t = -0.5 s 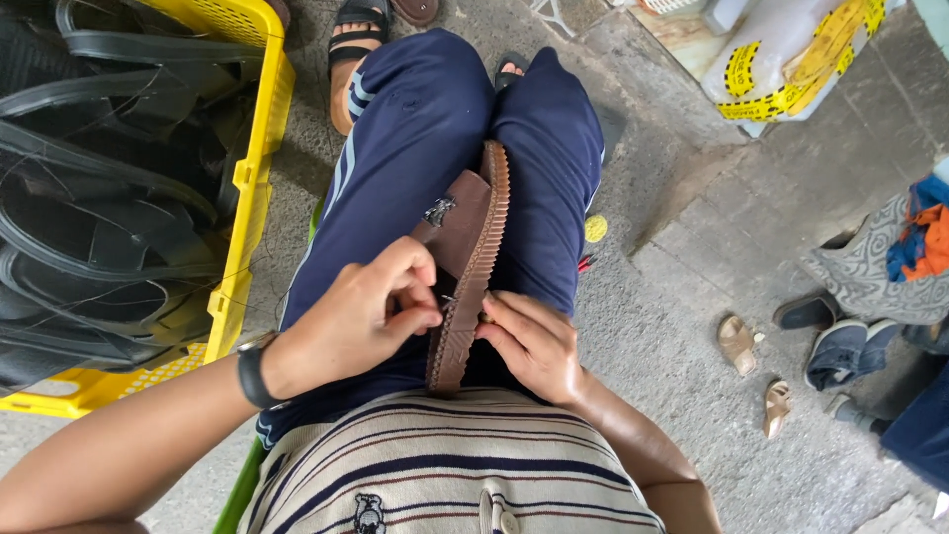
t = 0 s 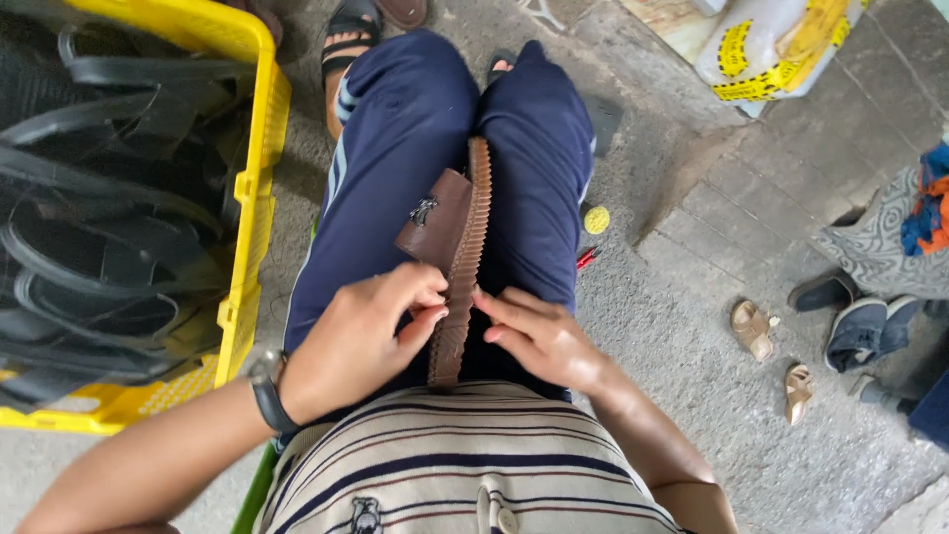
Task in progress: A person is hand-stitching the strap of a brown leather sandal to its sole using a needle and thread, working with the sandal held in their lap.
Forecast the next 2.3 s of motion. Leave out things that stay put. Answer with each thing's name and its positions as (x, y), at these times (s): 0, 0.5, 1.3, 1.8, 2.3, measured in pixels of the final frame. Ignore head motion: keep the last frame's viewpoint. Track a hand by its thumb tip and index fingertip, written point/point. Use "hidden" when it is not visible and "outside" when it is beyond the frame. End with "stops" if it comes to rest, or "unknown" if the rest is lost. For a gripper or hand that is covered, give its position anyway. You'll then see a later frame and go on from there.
brown leather sandal: (455, 260) (462, 247) (469, 264) (460, 252) (484, 279)
left hand: (438, 310)/(441, 292) (471, 337)/(485, 288) (476, 338)/(480, 278) (456, 322)/(476, 285) (493, 345)/(486, 250)
right hand: (493, 326)/(471, 297) (495, 337)/(478, 295) (520, 333)/(515, 297) (667, 368)/(668, 363) (661, 345)/(670, 325)

